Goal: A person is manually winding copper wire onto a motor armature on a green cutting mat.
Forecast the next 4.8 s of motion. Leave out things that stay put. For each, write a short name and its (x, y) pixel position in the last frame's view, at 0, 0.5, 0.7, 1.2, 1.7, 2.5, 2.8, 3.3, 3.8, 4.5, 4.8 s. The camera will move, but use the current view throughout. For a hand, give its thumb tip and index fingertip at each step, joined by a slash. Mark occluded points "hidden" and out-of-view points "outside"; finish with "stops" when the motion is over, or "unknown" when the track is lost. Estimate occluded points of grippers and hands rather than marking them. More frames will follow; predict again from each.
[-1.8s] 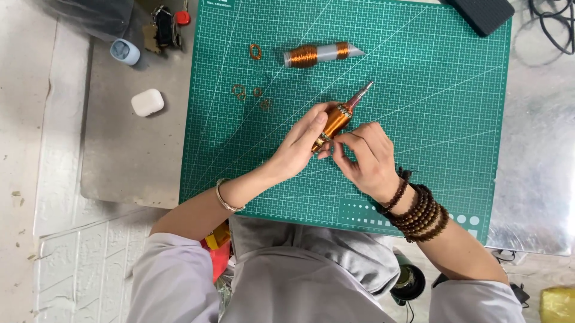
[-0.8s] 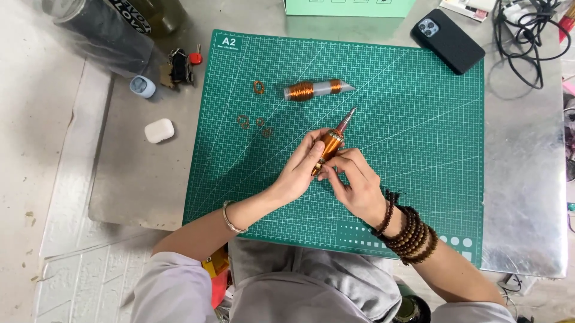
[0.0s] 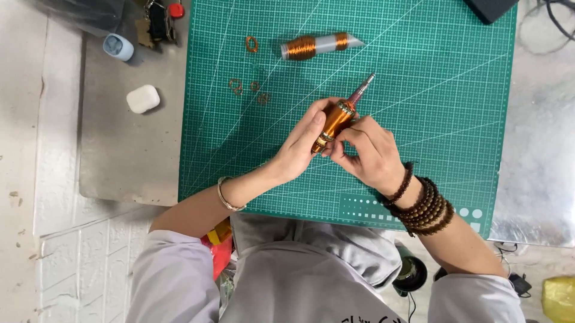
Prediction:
copper-wound motor armature: (338, 118) (338, 118) (337, 116) (333, 110) (329, 111) stops
left hand: (318, 115)/(345, 100) (319, 117)/(344, 104) (317, 114)/(341, 101) (318, 114)/(336, 94) (316, 115)/(329, 89) (313, 111)/(327, 90) (310, 113)/(323, 93) (315, 112)/(329, 97) (315, 112)/(327, 93) stops
right hand: (337, 137)/(338, 137) (341, 139)/(339, 139) (338, 141)/(338, 134) (332, 137)/(330, 133) (332, 135)/(330, 136) (333, 138)/(329, 135) (330, 134)/(331, 129) (328, 136)/(329, 130) (329, 136)/(325, 133) stops

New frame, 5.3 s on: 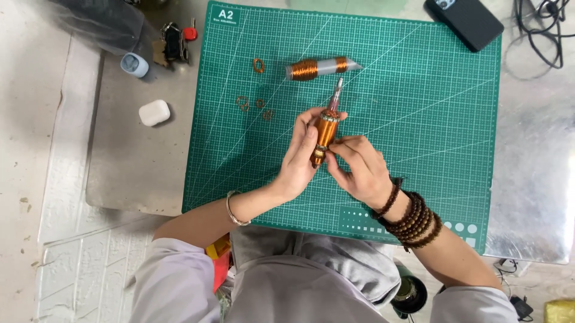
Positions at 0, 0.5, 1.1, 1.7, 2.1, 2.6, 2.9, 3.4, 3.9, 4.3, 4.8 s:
left hand: (313, 128)/(327, 110) (315, 133)/(323, 111) (316, 137)/(322, 113) (312, 127)/(330, 109) (317, 130)/(331, 111) (321, 138)/(334, 115) (319, 138)/(332, 114) (320, 140)/(328, 110) (324, 148)/(324, 117) (318, 139)/(328, 112) (311, 123)/(333, 111)
right hand: (329, 151)/(330, 145) (332, 146)/(332, 144) (335, 148)/(335, 149) (333, 151)/(330, 149) (332, 150)/(332, 149) (335, 151)/(335, 153) (336, 151)/(337, 153) stops

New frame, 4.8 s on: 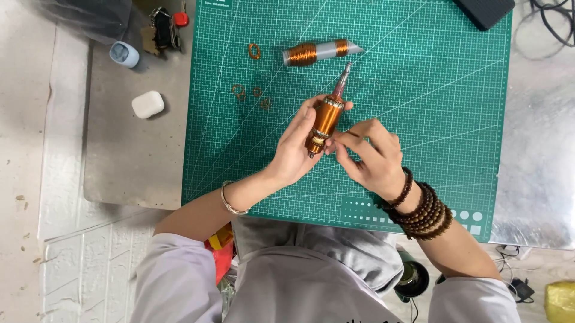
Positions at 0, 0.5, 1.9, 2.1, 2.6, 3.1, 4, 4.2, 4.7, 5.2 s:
copper-wound motor armature: (328, 116) (334, 121) (338, 116) (337, 120) (337, 119) (323, 109) (322, 108) (324, 108) (324, 110) (338, 122)
left hand: (311, 112)/(334, 98) (320, 116)/(341, 105) (329, 121)/(338, 104) (330, 121)/(339, 107) (332, 118)/(342, 104) (312, 102)/(326, 95) (315, 107)/(329, 91) (317, 106)/(333, 93) (314, 100)/(338, 96) (330, 116)/(353, 116)
right hand: (341, 137)/(336, 137) (337, 138)/(339, 140) (338, 139)/(336, 141) (341, 146)/(335, 149) (336, 158)/(340, 163) (343, 173)/(346, 180) (327, 167)/(317, 175) (320, 174)/(307, 184) (320, 194)/(315, 199) (350, 133)/(345, 133)

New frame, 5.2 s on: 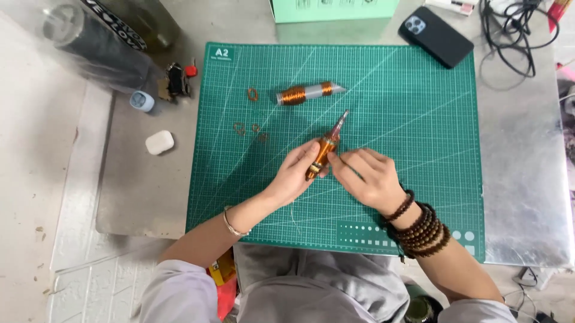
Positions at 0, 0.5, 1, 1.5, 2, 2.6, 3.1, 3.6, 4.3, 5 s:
copper-wound motor armature: (324, 151) (328, 150) (334, 153) (334, 152) (332, 150) (337, 148) (338, 148) (336, 152) stops
left hand: (318, 146)/(338, 145) (330, 168)/(341, 147) (328, 163)/(341, 143) (325, 159)/(334, 142) (327, 155)/(329, 143) (327, 150)/(331, 146) (320, 151)/(323, 148) (320, 151)/(326, 152) (322, 151)/(328, 144) (331, 164)/(332, 163)
right hand: (334, 159)/(331, 160) (340, 153)/(340, 152) (348, 140)/(339, 137) (349, 141)/(342, 139) (345, 142)/(339, 140) (351, 139)/(348, 142) (351, 137)/(349, 140) (346, 142)/(344, 142) (347, 144)/(345, 144) (338, 148)/(341, 153)

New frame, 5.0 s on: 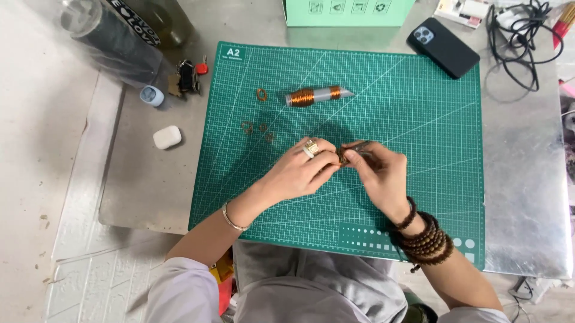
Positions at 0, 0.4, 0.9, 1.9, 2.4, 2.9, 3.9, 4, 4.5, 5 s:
copper-wound motor armature: (341, 157) (347, 174) (351, 179) (355, 173) (351, 173) (348, 166) (344, 155) stops
left hand: (337, 166)/(338, 164) (330, 156)/(330, 157) (304, 131)/(304, 134) (347, 166)/(344, 149) (342, 166)/(342, 162) (335, 166)/(336, 165) (323, 155)/(324, 155) (325, 155)/(326, 155) stops
right hand: (345, 150)/(348, 155) (348, 153)/(352, 163) (346, 160)/(352, 166) (351, 153)/(356, 159) (348, 150)/(347, 150) (340, 179)/(351, 147) (353, 164)/(350, 147) stops

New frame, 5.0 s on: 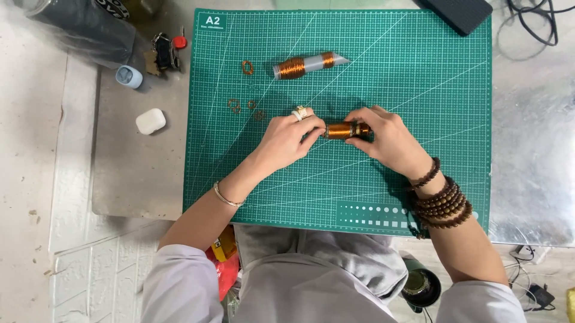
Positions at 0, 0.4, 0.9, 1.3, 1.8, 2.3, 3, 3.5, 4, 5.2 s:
copper-wound motor armature: (338, 131) (334, 131) (328, 137) stops
left hand: (321, 130)/(323, 132) (317, 127)/(319, 129) (314, 127)/(316, 128) (314, 128)/(316, 130) (313, 130)/(317, 128) (316, 129)/(317, 131) (312, 133)/(314, 133) (314, 137)/(312, 141) stops
right hand: (351, 140)/(347, 120) (356, 133)/(345, 128) (349, 143)/(340, 142) (354, 143)/(350, 143) (348, 146)/(349, 146) (347, 151)/(344, 144) (348, 149)/(344, 146) (349, 150)/(344, 143) (348, 149)/(341, 144) (349, 148)/(344, 148)

